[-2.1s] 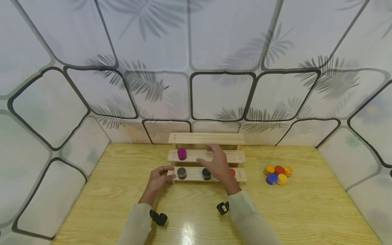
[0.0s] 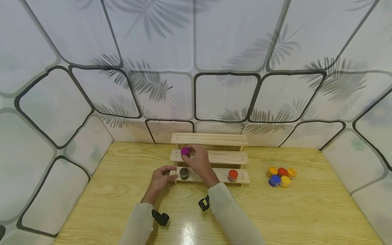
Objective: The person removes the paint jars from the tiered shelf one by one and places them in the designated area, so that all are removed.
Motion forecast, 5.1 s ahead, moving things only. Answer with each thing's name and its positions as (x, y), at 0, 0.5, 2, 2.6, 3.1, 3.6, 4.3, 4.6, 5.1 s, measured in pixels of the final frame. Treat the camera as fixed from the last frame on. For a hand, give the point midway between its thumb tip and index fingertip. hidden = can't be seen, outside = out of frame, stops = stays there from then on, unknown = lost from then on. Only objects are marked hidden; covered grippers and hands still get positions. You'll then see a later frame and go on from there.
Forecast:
purple-lidded paint jar: (185, 152) (187, 153) (215, 157) (231, 159) (241, 161) (253, 164) (265, 171) (270, 173) (279, 178)
right hand: (184, 152) (186, 152) (213, 157) (229, 159) (241, 161) (253, 164) (265, 170) (270, 173) (279, 177)

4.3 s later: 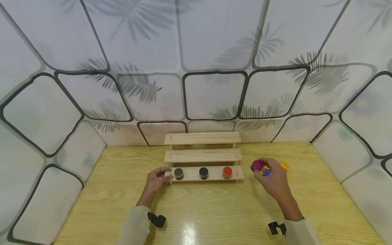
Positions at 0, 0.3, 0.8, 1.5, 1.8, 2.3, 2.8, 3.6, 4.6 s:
purple-lidded paint jar: (257, 166) (262, 168) (271, 172) (284, 173) (288, 172) (291, 174) (290, 174) stops
right hand: (257, 165) (262, 168) (271, 172) (285, 173) (289, 173) (291, 175) (290, 174) (287, 175) (288, 171)

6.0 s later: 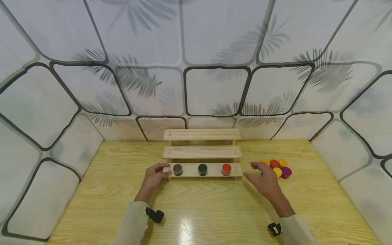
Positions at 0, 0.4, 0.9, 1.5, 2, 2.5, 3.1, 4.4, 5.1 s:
red-lidded paint jar: (227, 169) (227, 169) (227, 169) (227, 169) (231, 170) (236, 172) (247, 174) (266, 181) (272, 183)
right hand: (248, 168) (239, 169) (228, 170) (226, 170) (231, 171) (236, 173) (246, 175) (266, 181) (271, 183)

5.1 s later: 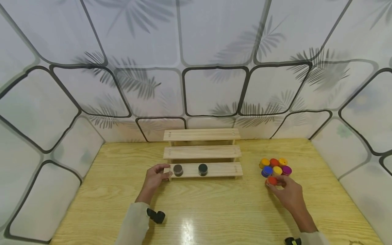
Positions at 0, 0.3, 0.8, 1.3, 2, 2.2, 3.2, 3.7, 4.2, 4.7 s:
right hand: (271, 182) (271, 182) (269, 180) (270, 180) (274, 176) (273, 172) (237, 167) (221, 165) (208, 166) (202, 167)

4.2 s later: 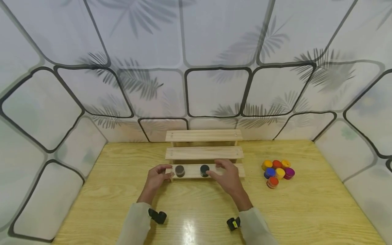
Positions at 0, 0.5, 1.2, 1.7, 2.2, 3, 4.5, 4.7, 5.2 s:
dark green-lidded paint jar: (205, 171) (205, 170) (205, 170) (206, 171) (211, 171) (227, 172) (265, 170) (269, 171) (279, 172)
right hand: (210, 167) (204, 168) (204, 171) (206, 171) (212, 172) (227, 173) (266, 171) (270, 172) (280, 173)

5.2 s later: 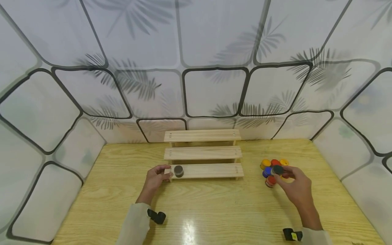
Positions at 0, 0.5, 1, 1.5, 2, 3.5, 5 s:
dark green-lidded paint jar: (277, 171) (286, 176) (286, 180) (283, 180) (282, 182) hidden (281, 183)
right hand: (278, 172) (287, 177) (287, 182) (284, 182) (282, 184) (266, 163) (197, 161)

